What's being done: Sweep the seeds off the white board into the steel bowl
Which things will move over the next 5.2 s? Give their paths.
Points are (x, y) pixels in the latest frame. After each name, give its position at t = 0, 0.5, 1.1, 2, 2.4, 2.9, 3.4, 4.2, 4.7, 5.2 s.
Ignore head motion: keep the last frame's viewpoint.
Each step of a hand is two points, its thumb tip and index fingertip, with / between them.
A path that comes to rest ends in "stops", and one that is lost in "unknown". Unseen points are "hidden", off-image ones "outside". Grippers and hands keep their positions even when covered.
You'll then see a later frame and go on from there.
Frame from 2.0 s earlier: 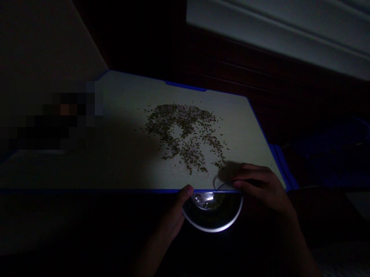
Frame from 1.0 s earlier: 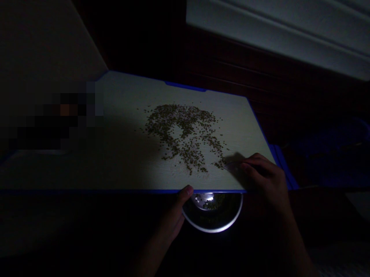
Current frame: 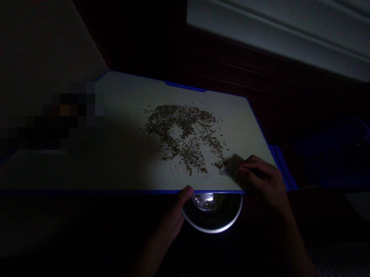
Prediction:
metal spoon: (232, 168) (229, 174) (228, 182) (230, 166) (228, 171) (227, 175) (226, 179) (226, 183) (241, 156) (234, 160)
left hand: (192, 186)/(191, 176) (193, 187)/(191, 175) (192, 186)/(195, 182) (192, 186)/(192, 177) (191, 185)/(193, 178) (192, 186)/(193, 178) (192, 187)/(195, 184) (193, 187)/(195, 184) (192, 185)/(192, 177) (192, 187)/(191, 177)
right hand: (238, 171)/(237, 173) (235, 176)/(235, 179) (234, 182)/(232, 184) (236, 171)/(234, 171) (234, 173)/(231, 173) (233, 176)/(230, 177) (232, 180)/(228, 181) (233, 183)/(229, 183) (253, 160)/(249, 160) (241, 167)/(239, 164)

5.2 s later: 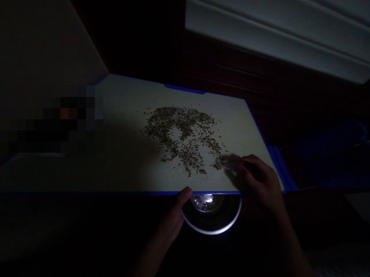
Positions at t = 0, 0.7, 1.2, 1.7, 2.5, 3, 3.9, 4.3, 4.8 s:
metal spoon: (233, 162) (233, 164) (232, 168) (228, 173) (225, 180) (225, 174) (231, 165) (224, 168) (222, 166)
right hand: (239, 168)/(237, 165) (237, 170)/(234, 166) (237, 173)/(235, 171) (234, 178)/(232, 174) (233, 184)/(228, 182) (235, 178)/(232, 176) (234, 172)/(232, 170) (231, 176)/(230, 172) (225, 174)/(225, 170)

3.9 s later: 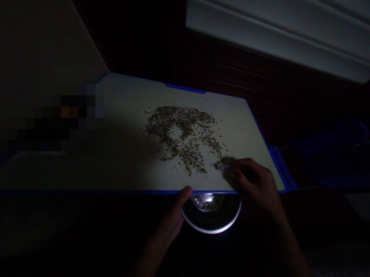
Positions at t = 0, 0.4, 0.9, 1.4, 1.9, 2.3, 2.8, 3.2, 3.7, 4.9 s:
metal spoon: (232, 165) (225, 167) (222, 165) (217, 162) (214, 159) (229, 162) (231, 163) (229, 165) (229, 164) (225, 175)
left hand: (191, 186)/(190, 176) (191, 186)/(192, 177) (191, 186)/(189, 176) (191, 186)/(192, 179) (191, 186)/(194, 184) (190, 186)/(187, 174) (191, 186)/(188, 175) (190, 186)/(188, 174) (191, 185)/(188, 175) (191, 186)/(191, 177)
right hand: (234, 172)/(233, 169) (231, 175)/(231, 172) (226, 173)/(225, 170) (218, 167)/(222, 171) (216, 163)/(221, 168) (237, 163)/(234, 161) (237, 168)/(233, 168) (236, 169)/(233, 170) (235, 169)/(231, 168) (230, 178)/(230, 182)

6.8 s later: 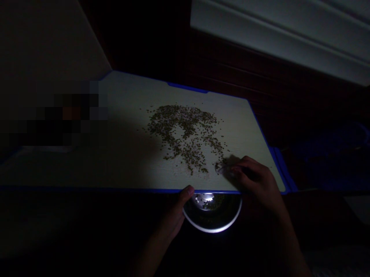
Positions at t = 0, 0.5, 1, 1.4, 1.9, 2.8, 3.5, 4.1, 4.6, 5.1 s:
metal spoon: (230, 168) (225, 173) (224, 179) (223, 181) (224, 182) (226, 166) (226, 169) (224, 176) (223, 180) (223, 182)
left hand: (192, 185)/(191, 174) (194, 187)/(191, 174) (193, 185)/(192, 175) (193, 187)/(194, 178) (193, 186)/(195, 180) (192, 185)/(191, 174) (192, 186)/(190, 174) (194, 187)/(190, 173) (193, 187)/(193, 176) (193, 187)/(195, 180)
right hand: (233, 172)/(231, 174) (230, 177)/(227, 178) (230, 181)/(228, 184) (230, 183)/(228, 186) (231, 185)/(229, 187) (234, 170)/(231, 172) (233, 173)/(230, 175) (230, 179)/(228, 183) (230, 183)/(227, 185) (231, 185)/(228, 188)

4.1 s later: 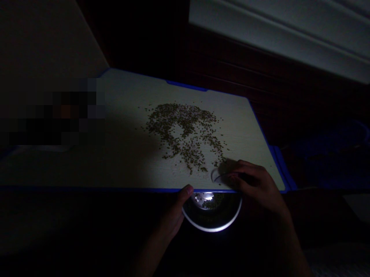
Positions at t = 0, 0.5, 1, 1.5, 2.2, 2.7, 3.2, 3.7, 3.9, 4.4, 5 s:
metal spoon: (224, 175) (223, 180) (223, 181) (230, 161) (225, 166) (224, 170) (222, 175) (222, 182) (222, 183) (229, 162) (224, 163)
left hand: (193, 186)/(189, 172) (193, 186)/(193, 175) (193, 187)/(195, 179) (192, 185)/(190, 174) (192, 185)/(189, 173) (191, 184)/(191, 174) (192, 185)/(193, 175) (192, 186)/(196, 181) (193, 187)/(195, 179) (192, 184)/(190, 173) (191, 184)/(191, 174)
right hand: (230, 178)/(227, 182) (229, 182)/(227, 184) (231, 184)/(228, 187) (236, 165)/(233, 167) (232, 171)/(228, 171) (230, 175)/(226, 175) (229, 179)/(224, 179) (228, 184)/(225, 185) (230, 185)/(226, 186) (235, 167)/(232, 167) (231, 170)/(226, 167)

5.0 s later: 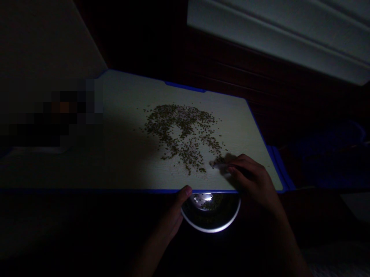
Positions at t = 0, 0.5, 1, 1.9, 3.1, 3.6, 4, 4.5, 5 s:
metal spoon: (223, 164) (221, 171) (220, 176) (220, 184) (223, 164) (223, 168) (222, 172) (220, 176) (220, 181)
left hand: (190, 185)/(189, 175) (190, 186)/(189, 175) (192, 187)/(190, 175) (192, 187)/(195, 183) (190, 186)/(191, 176) (191, 187)/(190, 175) (192, 187)/(192, 176) (192, 188)/(189, 174) (191, 187)/(193, 178)
right hand: (229, 170)/(224, 168) (228, 176)/(223, 175) (226, 181)/(221, 181) (227, 187)/(224, 188) (231, 170)/(227, 169) (230, 173)/(225, 171) (229, 176)/(224, 175) (227, 180)/(222, 180) (227, 184)/(224, 185)

